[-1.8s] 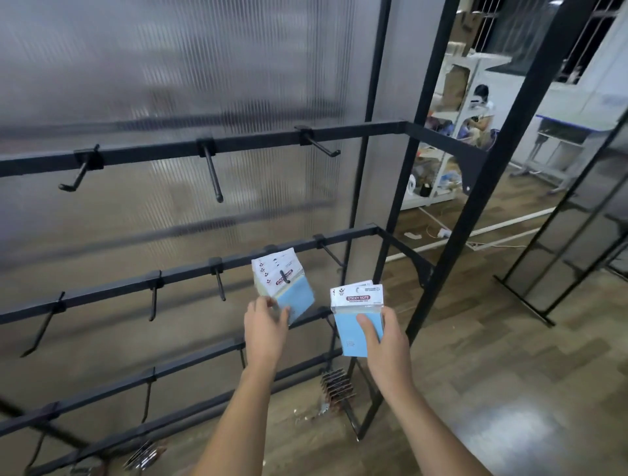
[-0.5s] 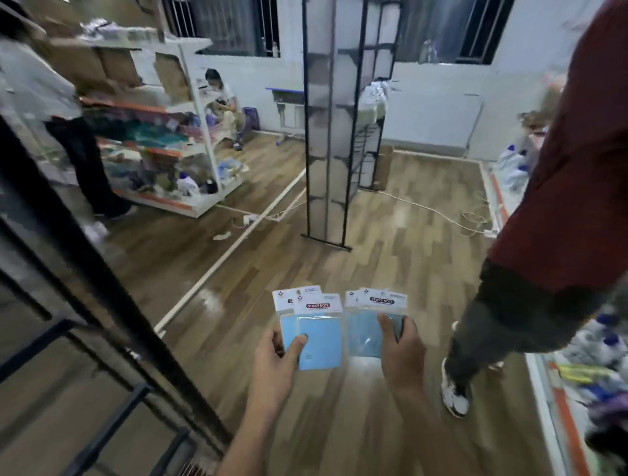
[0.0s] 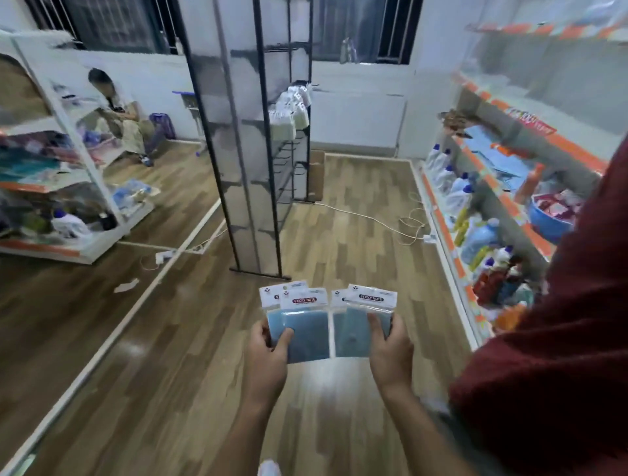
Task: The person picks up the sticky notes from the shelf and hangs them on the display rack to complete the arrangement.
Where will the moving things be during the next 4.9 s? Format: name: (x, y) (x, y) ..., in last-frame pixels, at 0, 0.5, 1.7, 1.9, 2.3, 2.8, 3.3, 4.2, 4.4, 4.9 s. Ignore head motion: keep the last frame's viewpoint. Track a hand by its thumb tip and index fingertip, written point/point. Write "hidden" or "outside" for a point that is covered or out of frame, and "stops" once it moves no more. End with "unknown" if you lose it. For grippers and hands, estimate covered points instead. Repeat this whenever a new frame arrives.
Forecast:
blue sticky note pack: (369, 325) (387, 194) (373, 95) (362, 92) (347, 85) (336, 83) (326, 87) (321, 80) (321, 80) hidden
blue sticky note pack: (341, 324) (369, 196) (365, 97) (354, 94) (341, 86) (327, 88) (322, 90) (328, 91) (328, 88) (322, 88)
blue sticky note pack: (305, 327) (345, 182) (357, 101) (348, 98) (338, 89) (321, 87) (318, 89) (326, 92) stops
blue sticky note pack: (272, 316) (328, 181) (349, 103) (342, 99) (333, 88) (319, 86) (318, 88) (326, 89) stops
left hand: (290, 333)/(285, 325) (336, 187)/(334, 182) (355, 106)/(353, 106) (347, 102)/(345, 102) (339, 91)/(336, 92) (324, 91)/(319, 92) (320, 93)/(314, 92) (327, 95)/(324, 95) stops
right hand: (374, 313)/(377, 318) (390, 193)/(393, 199) (375, 97)/(376, 99) (364, 94)/(364, 96) (347, 86)/(347, 87) (334, 81)/(334, 82) (321, 84)/(322, 87) (322, 86)/(324, 89) (323, 82)/(324, 85) (317, 85)/(320, 87)

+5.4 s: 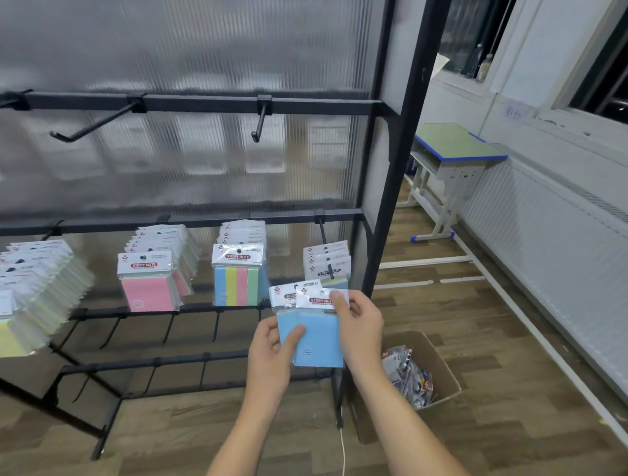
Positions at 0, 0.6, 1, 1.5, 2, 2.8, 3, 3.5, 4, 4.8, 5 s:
blue sticky note pack: (320, 329) (328, 301) (331, 285) (333, 273) hidden hidden hidden hidden hidden hidden hidden
blue sticky note pack: (286, 319) (280, 318) (289, 319) (328, 327) (327, 300) (298, 284) (286, 295) hidden hidden hidden hidden
left hand: (300, 329)/(290, 323) (270, 323)/(269, 319) (280, 323)/(278, 320) (310, 337)/(310, 335) (269, 328)/(270, 322) (232, 318)/(234, 313) (130, 352)/(129, 350) outside outside unknown
right hand: (335, 293)/(334, 307) (340, 272)/(338, 283) (340, 262)/(340, 270) (342, 287)/(345, 309) (343, 270)/(341, 286) (303, 250)/(304, 242) (132, 298)/(136, 302) outside outside unknown

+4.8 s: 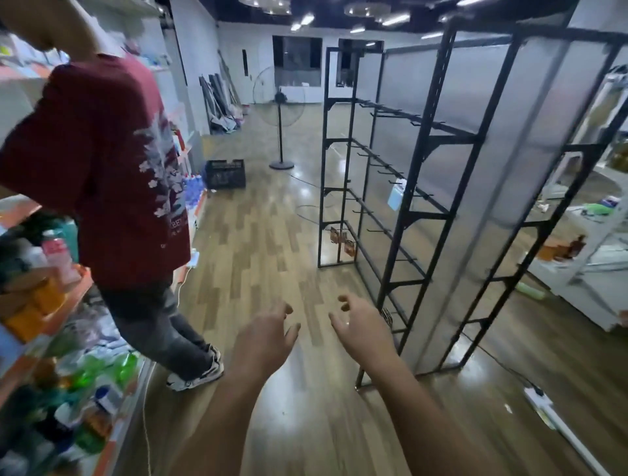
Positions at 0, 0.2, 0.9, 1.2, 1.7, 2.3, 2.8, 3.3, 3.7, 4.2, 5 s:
blue sticky note pack: (395, 197) (395, 197) (395, 197) (395, 197) (398, 195) (378, 188) (377, 197) (381, 204) (374, 198) (359, 211) (293, 373)
blue sticky note pack: hidden hidden hidden hidden hidden (390, 183) (387, 194) (390, 200) (385, 195) (377, 210) (318, 390)
blue sticky note pack: hidden hidden hidden hidden hidden (413, 209) (413, 209) (411, 213) (401, 213) (368, 227) (349, 390)
blue sticky note pack: hidden hidden hidden hidden hidden hidden hidden (401, 189) (394, 189) (371, 199) (376, 350)
left hand: (297, 321)/(290, 307) (300, 273)/(294, 264) (336, 194)/(335, 194) (356, 190)/(357, 189) (374, 189)/(375, 190) (373, 189)/(374, 190) (390, 194)/(397, 193) (393, 198)/(391, 197) (386, 195)/(384, 199) (360, 203)/(365, 203) (353, 346)/(363, 354)
right hand: (330, 312)/(338, 297) (323, 265)/(332, 260) (362, 195)/(367, 199) (387, 198)/(394, 204) (398, 197)/(402, 203) (381, 191)/(382, 193) (378, 200)/(383, 202) (383, 207)/(389, 209) (377, 201)/(381, 203) (361, 215)/(363, 216) (284, 380)/(281, 386)

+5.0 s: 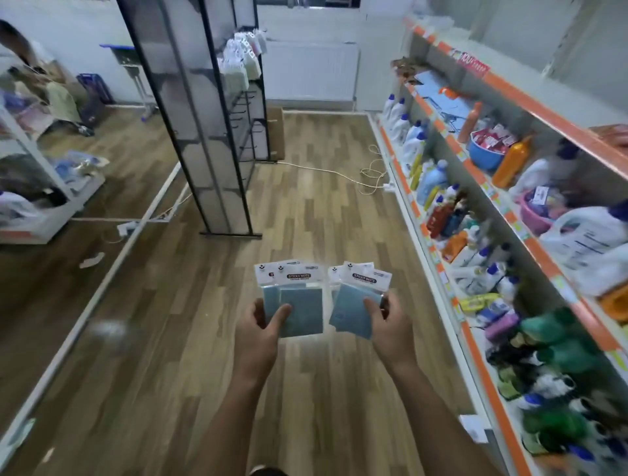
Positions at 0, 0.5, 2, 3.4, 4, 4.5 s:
blue sticky note pack: (357, 304) (330, 162) (326, 55) (277, 35) (277, 34) (269, 30)
blue sticky note pack: (336, 285) (317, 153) (320, 50) (269, 33) (277, 35) (278, 34)
blue sticky note pack: (300, 302) (297, 160) (311, 59) (261, 39) (270, 38) (271, 35)
blue sticky note pack: (269, 292) (276, 147) (303, 52) (262, 34) (273, 35) (273, 33)
left hand: (290, 306)/(282, 300) (287, 154)/(283, 151) (308, 56)/(306, 56) (268, 31)/(259, 36) (276, 34)/(273, 38) (276, 32)/(273, 34)
right hand: (367, 297)/(369, 296) (339, 161)/(341, 164) (329, 56)/(329, 59) (273, 29)/(273, 33) (271, 27)/(272, 30) (269, 27)/(268, 26)

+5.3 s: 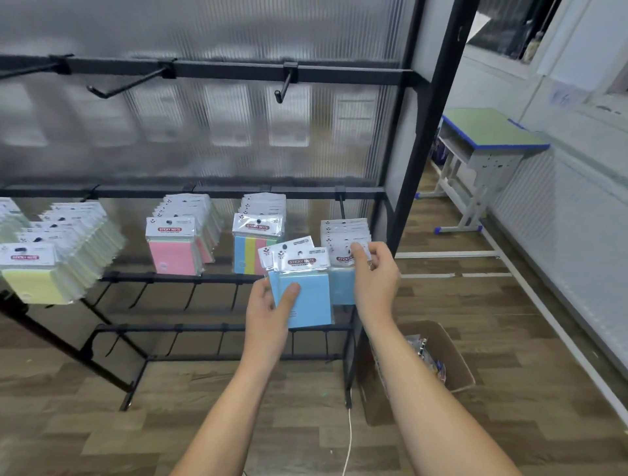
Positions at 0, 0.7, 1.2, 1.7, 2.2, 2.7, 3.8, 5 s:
blue sticky note pack: (347, 272) (347, 235) hidden hidden hidden hidden hidden hidden
blue sticky note pack: (305, 290) (336, 281) (345, 276) (349, 247) (349, 247) hidden hidden hidden
blue sticky note pack: (274, 277) (296, 271) (298, 277) (320, 285) (343, 290) (345, 279) (348, 272) (346, 253)
left hand: (293, 285)/(285, 279) (298, 279)/(293, 271) (291, 282)/(288, 276) (312, 290)/(310, 285) (300, 300)/(301, 288) (300, 292)/(299, 279) (333, 251)/(328, 260) (317, 262)/(314, 261)
right hand: (358, 246)/(358, 259) (356, 250)/(355, 270) (358, 245)/(357, 261) (340, 255)/(343, 266) (363, 260)/(361, 282) (364, 252)/(365, 273) (363, 249)/(368, 269) (362, 262)/(370, 261)

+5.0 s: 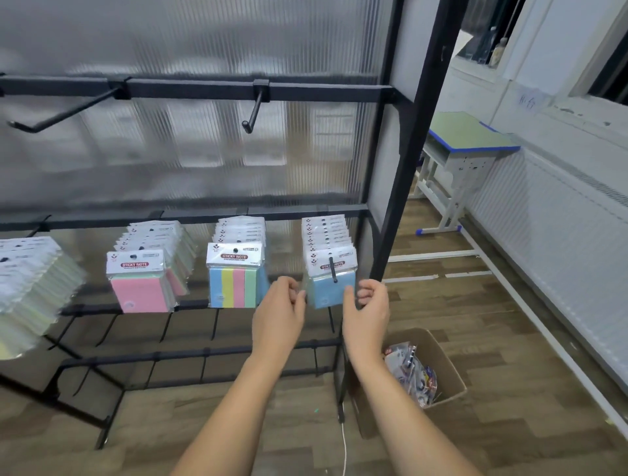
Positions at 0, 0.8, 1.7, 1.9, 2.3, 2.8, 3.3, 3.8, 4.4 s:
left hand: (301, 290)/(298, 289) outside outside outside unknown
right hand: (350, 288)/(358, 286) outside outside outside unknown

